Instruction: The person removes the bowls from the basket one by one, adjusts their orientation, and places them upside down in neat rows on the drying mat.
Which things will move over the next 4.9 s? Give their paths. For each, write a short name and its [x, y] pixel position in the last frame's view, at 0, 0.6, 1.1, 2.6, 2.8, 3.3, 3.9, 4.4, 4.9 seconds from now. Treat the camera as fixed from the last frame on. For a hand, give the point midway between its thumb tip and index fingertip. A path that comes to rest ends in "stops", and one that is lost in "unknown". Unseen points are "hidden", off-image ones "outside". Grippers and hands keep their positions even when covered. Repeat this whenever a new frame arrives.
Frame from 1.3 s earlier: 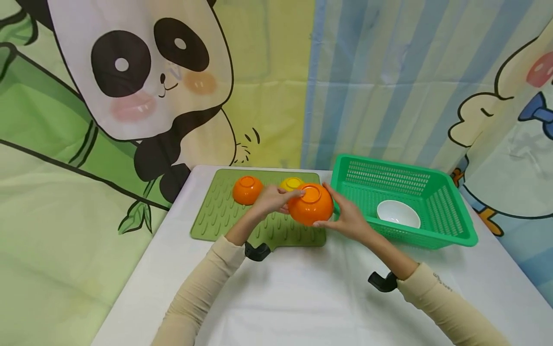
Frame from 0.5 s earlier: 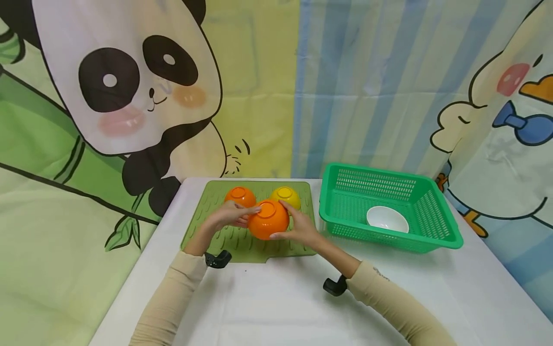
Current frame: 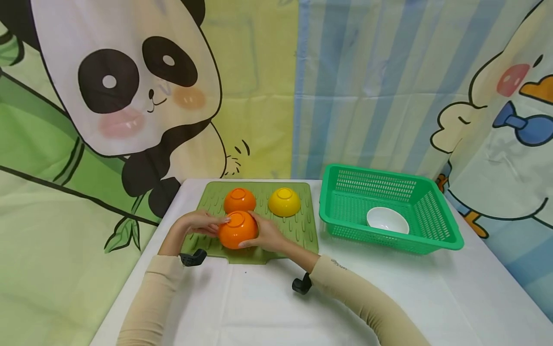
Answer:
right hand: [241, 229] [232, 232] [232, 235] [279, 208] [334, 186] [394, 196] [393, 213] [391, 218] [393, 217]

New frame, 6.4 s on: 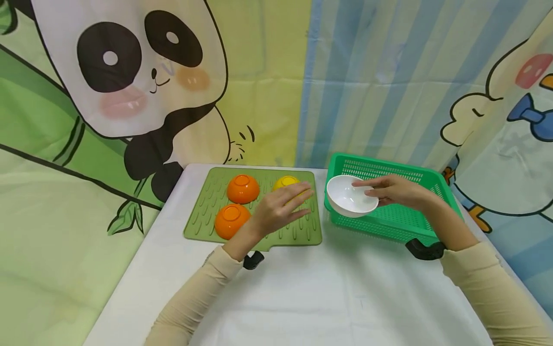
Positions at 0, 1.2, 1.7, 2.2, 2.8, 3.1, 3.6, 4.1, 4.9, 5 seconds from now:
white bowl: [352, 196] [335, 209] [330, 207] [315, 187] [310, 198] [308, 205] [304, 209] [289, 208] [288, 219] [288, 221]
left hand: [310, 201] [319, 217] [311, 210] [301, 191] [294, 196] [294, 203] [290, 205] [276, 203] [278, 213] [278, 216]
right hand: [359, 190] [340, 201] [342, 188] [338, 184] [321, 203] [316, 209] [310, 213] [294, 211] [292, 221] [292, 222]

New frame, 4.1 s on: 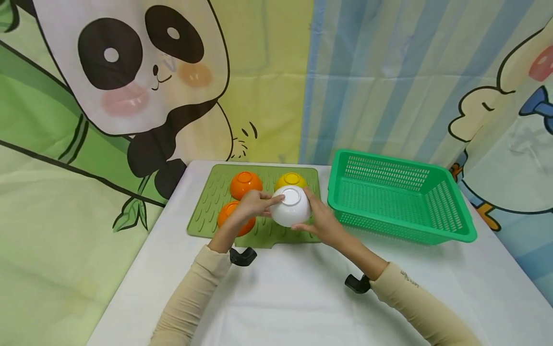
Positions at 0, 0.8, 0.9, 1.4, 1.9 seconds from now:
white bowl: [290, 207] [291, 217] stops
left hand: [278, 200] [280, 211] stops
right hand: [296, 209] [294, 219] stops

